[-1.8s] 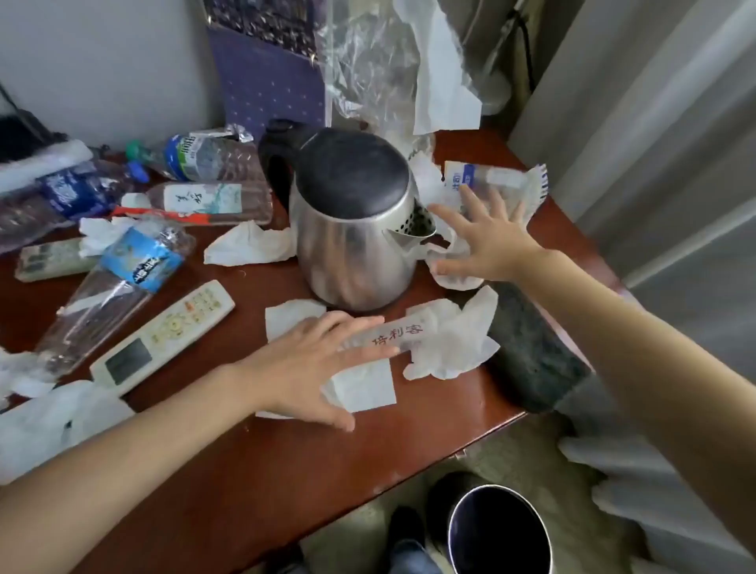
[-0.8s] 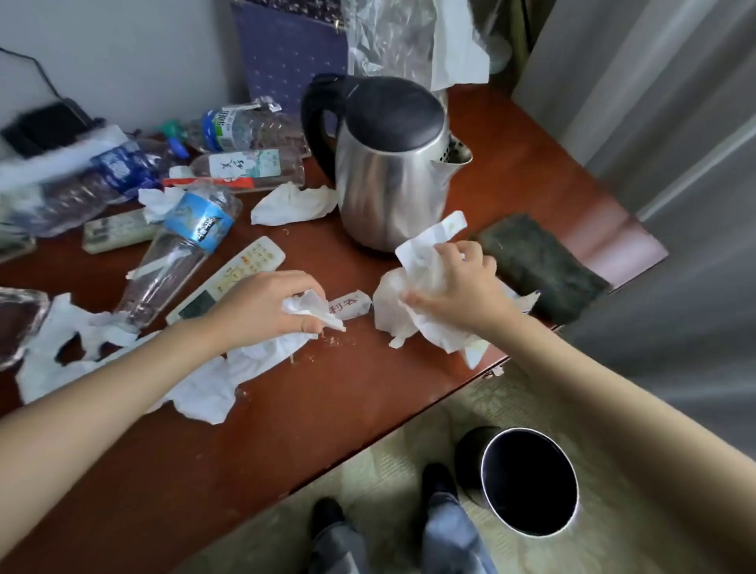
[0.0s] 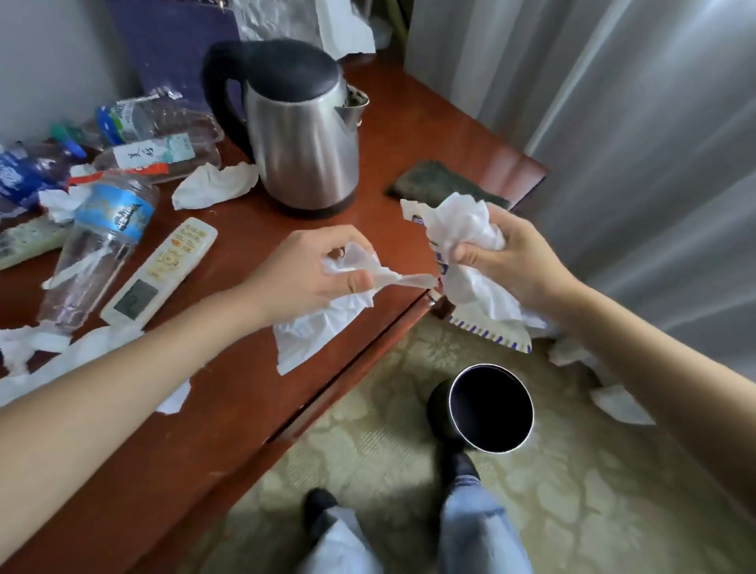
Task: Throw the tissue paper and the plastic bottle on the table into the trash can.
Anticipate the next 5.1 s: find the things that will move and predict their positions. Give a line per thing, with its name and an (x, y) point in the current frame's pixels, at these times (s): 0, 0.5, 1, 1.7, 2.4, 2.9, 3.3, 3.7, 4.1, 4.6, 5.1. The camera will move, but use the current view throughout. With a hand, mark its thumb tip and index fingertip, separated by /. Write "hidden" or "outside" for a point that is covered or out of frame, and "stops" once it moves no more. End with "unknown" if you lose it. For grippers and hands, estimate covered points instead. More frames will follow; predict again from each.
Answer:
flat white tissue with paper sleeve: (325, 314) (537, 346) (498, 409) (461, 428) (462, 419) stops
white tissue bunch with striped wrapper: (470, 260) (600, 322) (550, 368) (481, 413) stops
clear bottle with light blue label: (97, 246) (97, 246) (97, 246) (97, 246) (97, 246) (97, 246) (97, 246) (97, 246) outside outside outside
clear bottle with white cap: (151, 155) (151, 155) (151, 155) (151, 155) (151, 155) (151, 155) (151, 155) (151, 155) (151, 155) (180, 166) (181, 168)
small crumpled white tissue: (215, 185) (215, 185) (215, 185) (215, 185) (215, 185) (215, 185) (215, 185) (215, 185) (215, 185) (232, 226) (222, 225)
left hand: (384, 273)/(379, 267) (603, 306)/(582, 302) (529, 375)/(531, 371) (481, 408)/(475, 400) (480, 365)/(462, 333) (326, 317)/(299, 273) (182, 300)/(145, 264) (136, 242)/(81, 190) (39, 237)/outside (21, 212)/outside (38, 227)/(10, 172)
right hand: (441, 251)/(447, 241) (606, 318)/(600, 302) (554, 368)/(547, 345) (494, 402)/(484, 396) (518, 350)/(498, 336) (408, 280)/(380, 256) (257, 252)/(222, 222) (146, 207)/(135, 163) (123, 173)/(136, 127) (160, 188)/(191, 155) (155, 193)/(198, 180)

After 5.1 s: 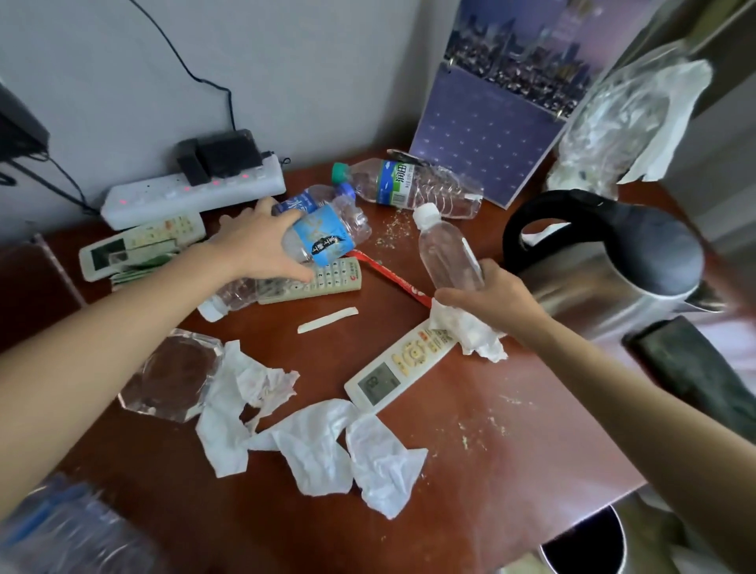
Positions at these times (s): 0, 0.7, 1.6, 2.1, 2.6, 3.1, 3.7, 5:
clear bottle with light blue label: (289, 254) (326, 289) (380, 319) (714, 522) outside outside (580, 546) hidden
clear bottle with white cap: (451, 260) (471, 259) (583, 335) outside outside outside (618, 539) outside
small crumpled white tissue: (470, 330) (453, 287) (548, 361) outside outside outside (598, 526) hidden
left hand: (316, 278)/(300, 210) (347, 312)/(350, 268) (409, 352)/(390, 303) (706, 541)/(718, 433) outside outside/(705, 562) (593, 541)/(560, 507) outside
right hand: (436, 292)/(466, 280) (448, 286)/(478, 259) (559, 381)/(575, 323) outside outside outside (600, 548)/(594, 511) outside

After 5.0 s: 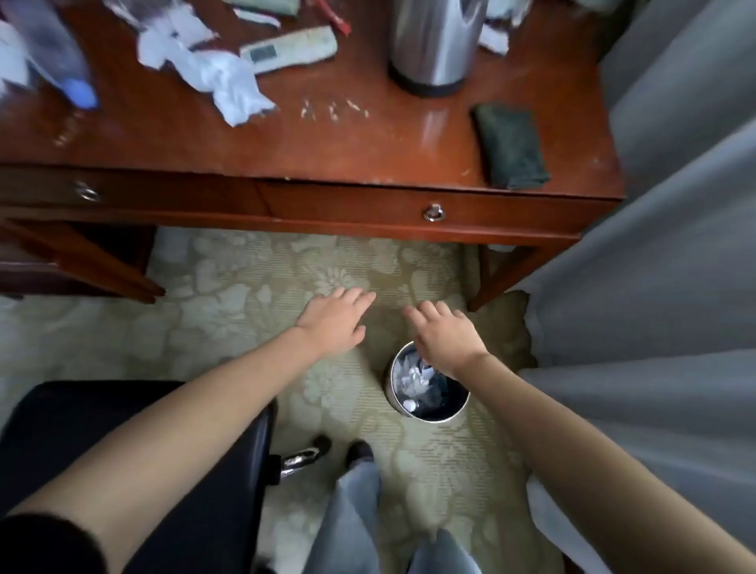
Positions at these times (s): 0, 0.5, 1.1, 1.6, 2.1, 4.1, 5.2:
bottle with dark blue label and blue cap: outside outside outside outside outside outside (536, 267)
clear bottle with green cap: outside outside outside outside outside (393, 37) (602, 350)
long red wrapper: (333, 17) (333, 17) (333, 17) (333, 17) (333, 17) outside (589, 284)
long torn white tissue: (175, 41) (175, 41) (175, 41) (186, 31) outside outside (504, 278)
left hand: (365, 319)/(374, 283) (281, 194)/(287, 156) (227, 79)/(241, 75) (196, 67)/(219, 65) outside outside (508, 301)/(567, 241)
right hand: (424, 359)/(415, 320) (340, 216)/(329, 172) (290, 93)/(283, 52) (290, 6)/outside outside outside (573, 304)/(591, 277)

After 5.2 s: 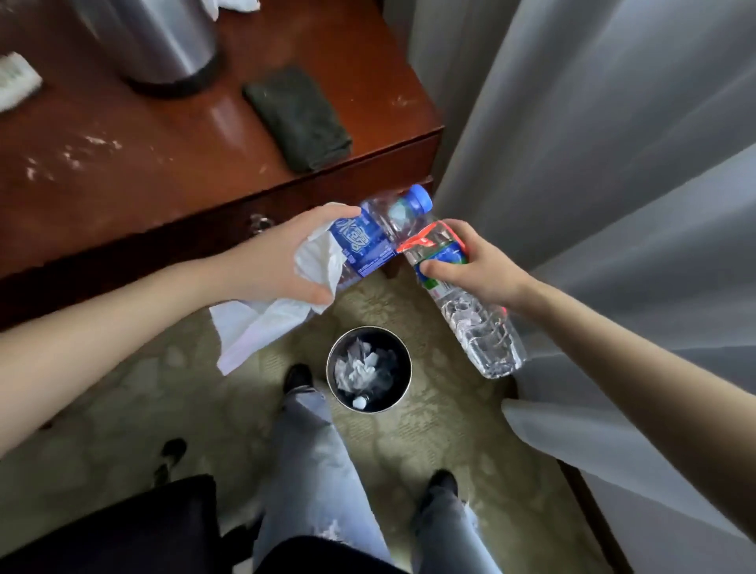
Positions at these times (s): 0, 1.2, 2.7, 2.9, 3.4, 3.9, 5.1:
bottle with dark blue label and blue cap: (352, 251) (339, 353) hidden hidden (376, 347) stops
clear bottle with green cap: (467, 302) (365, 365) hidden hidden hidden hidden hidden
long red wrapper: (428, 237) (362, 370) stops
long torn white tissue: (281, 302) (320, 385) hidden hidden hidden hidden hidden
left hand: (333, 305)/(364, 210) (344, 376)/(336, 335) (233, 438)/(245, 379) (135, 419)/(158, 350) outside/(15, 160) outside outside
right hand: (418, 267)/(429, 228) (382, 372)/(373, 343) (291, 428)/(288, 395) (221, 398)/(211, 358) (101, 193)/(105, 176) outside outside

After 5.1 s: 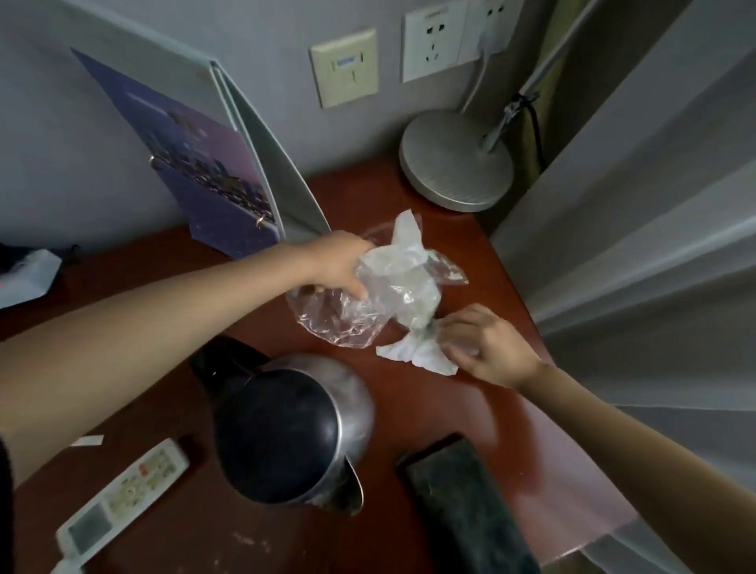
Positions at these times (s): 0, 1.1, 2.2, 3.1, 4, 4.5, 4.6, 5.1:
wrinkled white tissue piece: outside outside outside outside outside (20, 529) outside outside
clear plastic bag: (360, 302) (426, 313) (440, 342) (3, 500) outside outside outside outside
smooth white tissue sheet: (399, 254) (428, 252) (185, 323) (21, 520) outside outside outside outside
small white tissue scrap: (419, 352) (419, 352) (432, 338) outside (145, 569) outside outside outside
left hand: (366, 298)/(370, 270) (379, 253)/(393, 234) (208, 307)/(200, 303) (17, 471)/(53, 442) outside outside outside outside
right hand: (442, 340)/(439, 340) (473, 265)/(479, 260) (454, 302)/(460, 303) outside (138, 552)/(162, 551) (42, 550)/(71, 542) outside/(30, 519) outside

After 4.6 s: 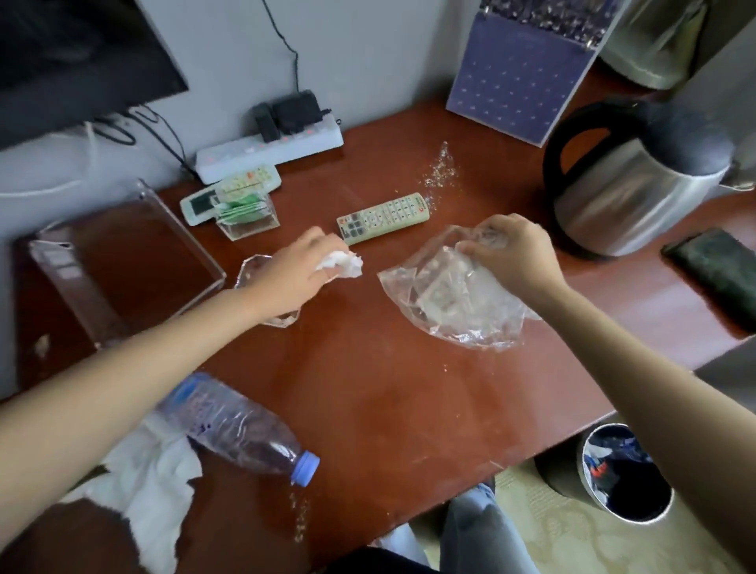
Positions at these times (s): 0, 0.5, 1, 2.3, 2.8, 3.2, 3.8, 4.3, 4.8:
wrinkled white tissue piece: (341, 265) (209, 302) (225, 371) hidden hidden hidden hidden hidden hidden
clear plastic bag: (455, 296) (377, 306) (374, 334) (122, 542) (150, 473) (309, 400) (295, 412) (355, 403) (650, 410)
smooth white tissue sheet: (341, 265) (199, 302) (214, 376) hidden hidden hidden hidden hidden hidden
small white tissue scrap: (455, 290) (380, 293) (364, 320) hidden hidden hidden hidden hidden hidden
blue-tinted bottle with blue cap: (234, 426) (234, 426) (253, 431) (53, 367) (47, 362) (148, 334) (184, 493) (220, 354) (547, 252)
large ragged white tissue: (148, 485) (148, 485) (148, 485) (126, 496) (115, 510) (115, 510) (138, 568) (201, 412) (553, 321)
left hand: (335, 265)/(344, 252) (214, 326)/(227, 289) (206, 468)/(248, 378) (19, 434)/(17, 392) outside/(21, 385) (86, 427)/(129, 350) (139, 571)/(147, 498) (206, 429)/(187, 353) (587, 318)/(548, 245)
right hand: (456, 240)/(470, 238) (366, 254)/(379, 249) (358, 281)/(371, 273) (99, 491)/(125, 440) (137, 422)/(154, 415) (299, 344)/(310, 348) (299, 365)/(306, 370) (361, 352)/(374, 351) (669, 337)/(681, 326)

